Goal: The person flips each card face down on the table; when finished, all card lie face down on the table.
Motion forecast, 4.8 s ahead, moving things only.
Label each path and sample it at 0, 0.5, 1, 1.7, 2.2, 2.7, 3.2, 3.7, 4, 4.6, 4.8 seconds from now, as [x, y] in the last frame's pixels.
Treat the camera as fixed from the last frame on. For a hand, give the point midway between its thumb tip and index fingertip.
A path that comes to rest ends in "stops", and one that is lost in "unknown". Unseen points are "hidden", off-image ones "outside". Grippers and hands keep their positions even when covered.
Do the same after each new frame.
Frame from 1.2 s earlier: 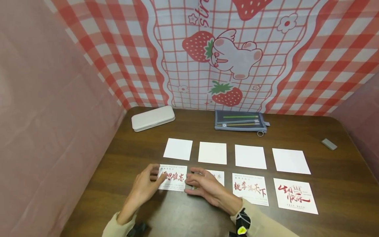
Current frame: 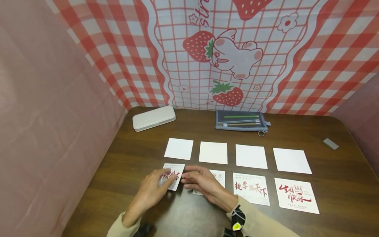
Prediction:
white card with red 师恩难忘 calligraphy: [171, 177] [173, 178] [175, 175] [171, 169] [172, 172] [173, 176] stops
left hand: [174, 173] [178, 175] [176, 173] [160, 164] [158, 167] [160, 171] [159, 171] [163, 167] [174, 168] [196, 173] [197, 174]
right hand: [185, 171] [180, 176] [179, 172] [183, 170] [186, 171] [187, 175] [186, 174] [193, 172] [201, 170] [224, 171] [228, 173]

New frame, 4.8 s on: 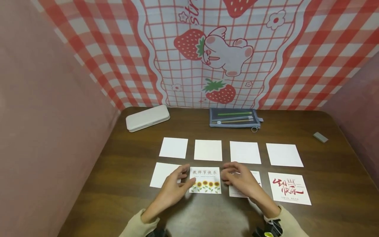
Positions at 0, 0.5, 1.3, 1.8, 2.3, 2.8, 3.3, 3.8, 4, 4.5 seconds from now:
white card with sunflower print: [205, 180] [205, 180] [206, 180] [204, 178] [206, 176] [207, 171] [207, 169] [205, 171] [205, 173] [206, 177]
left hand: [192, 172] [193, 173] [195, 174] [203, 176] [209, 175] [205, 170] [195, 167] [192, 169] [192, 170] [193, 172]
right hand: [223, 170] [222, 173] [222, 172] [220, 168] [211, 173] [210, 167] [217, 166] [219, 169] [220, 170] [221, 173]

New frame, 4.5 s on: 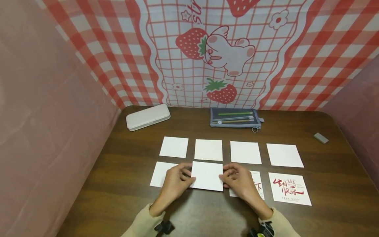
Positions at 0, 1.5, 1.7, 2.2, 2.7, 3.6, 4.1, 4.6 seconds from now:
left hand: [194, 172] [209, 173] [216, 172] [230, 176] [236, 178] [237, 177] stops
right hand: [221, 173] [236, 170] [244, 170] [256, 171] [258, 173] [258, 174] [260, 173] [263, 172]

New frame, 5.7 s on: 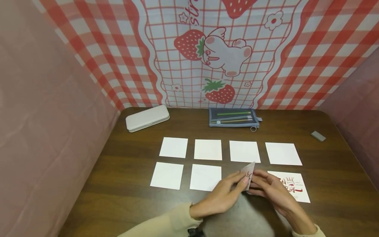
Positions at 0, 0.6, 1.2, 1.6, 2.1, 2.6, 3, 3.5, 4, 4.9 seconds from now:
left hand: [245, 174] [242, 168] [233, 168] [233, 173] [232, 173] [234, 172] [248, 178] [272, 177] [282, 176] [284, 177]
right hand: [248, 173] [250, 170] [259, 174] [259, 176] [257, 176] [262, 174] [274, 172] [295, 172] [304, 174] [306, 174]

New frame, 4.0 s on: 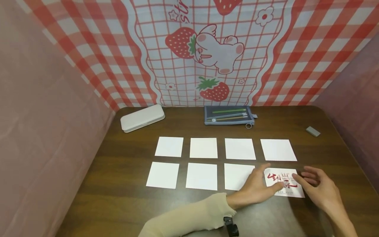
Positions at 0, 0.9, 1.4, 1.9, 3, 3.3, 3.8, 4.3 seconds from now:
left hand: [276, 173] [278, 174] [282, 176] [279, 172] [270, 170] [268, 170] [268, 173] [269, 179]
right hand: [299, 170] [301, 170] [305, 168] [292, 171] stops

